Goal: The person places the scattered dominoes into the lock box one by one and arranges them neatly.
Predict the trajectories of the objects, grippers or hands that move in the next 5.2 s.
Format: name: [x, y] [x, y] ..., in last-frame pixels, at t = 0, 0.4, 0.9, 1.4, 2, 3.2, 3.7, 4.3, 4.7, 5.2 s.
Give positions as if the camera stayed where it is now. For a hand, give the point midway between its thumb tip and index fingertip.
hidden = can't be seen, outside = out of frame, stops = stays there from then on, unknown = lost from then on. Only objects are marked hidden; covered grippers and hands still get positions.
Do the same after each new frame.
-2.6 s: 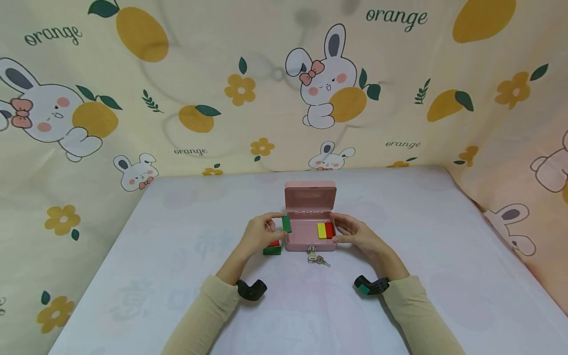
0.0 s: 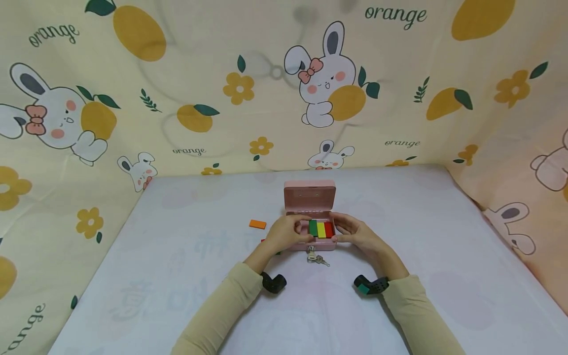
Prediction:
left hand: [318, 229] [318, 229] [318, 229] [318, 229] [318, 230] [318, 230] [318, 230] [318, 228] [317, 227] [310, 221]

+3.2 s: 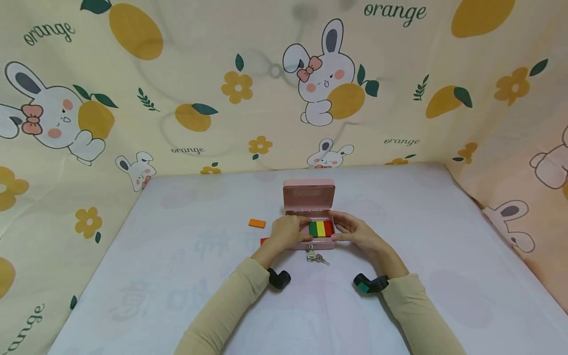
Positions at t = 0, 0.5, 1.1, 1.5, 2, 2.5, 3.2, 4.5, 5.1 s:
left hand: [317, 229] [317, 229] [318, 227] [317, 226] [309, 220] [303, 218] [293, 217] [275, 222] [266, 222]

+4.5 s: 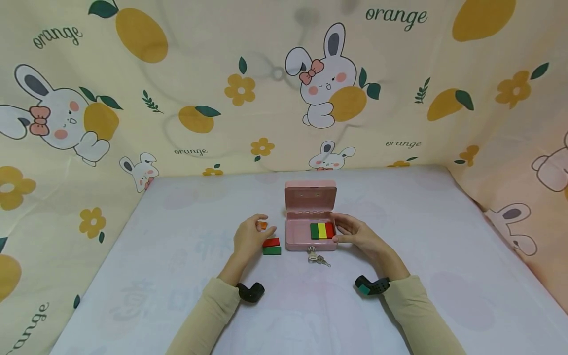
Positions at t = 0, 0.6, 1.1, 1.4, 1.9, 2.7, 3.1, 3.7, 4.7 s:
left hand: [277, 223] [268, 223] [264, 225] [264, 225] [266, 224] [264, 225] [265, 225] [270, 225] [279, 223]

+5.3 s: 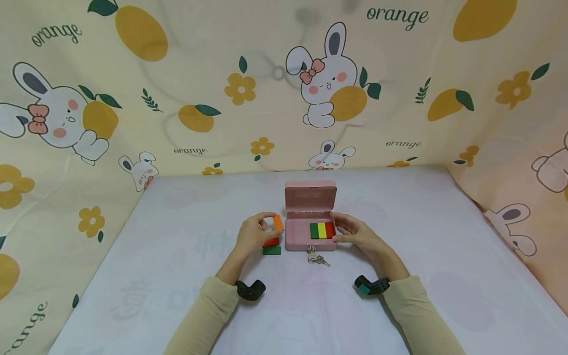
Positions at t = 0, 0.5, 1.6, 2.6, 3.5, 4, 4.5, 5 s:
orange domino: [278, 224] [285, 224] [297, 226] [305, 227] stops
left hand: [285, 223] [291, 224] [304, 226] [312, 227] stops

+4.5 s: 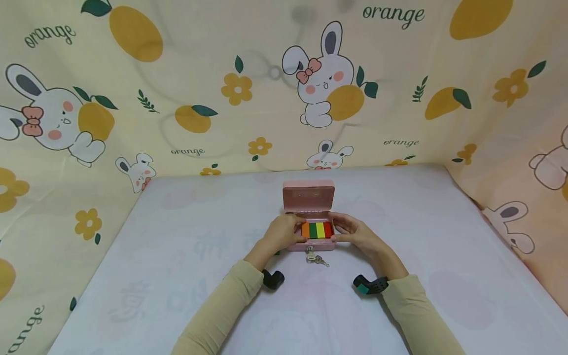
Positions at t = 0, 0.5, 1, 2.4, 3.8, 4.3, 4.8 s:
left hand: [312, 231] [312, 230] [312, 231] [310, 228] [295, 235] [289, 239] [282, 242]

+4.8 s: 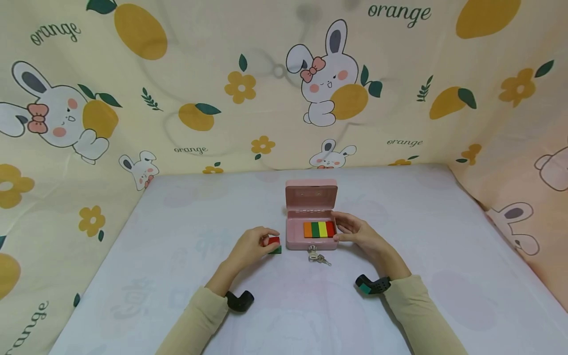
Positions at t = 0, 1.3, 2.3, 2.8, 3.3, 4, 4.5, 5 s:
left hand: [284, 241] [273, 242] [268, 239] [270, 240] [269, 240] [269, 240] [269, 237] [272, 234]

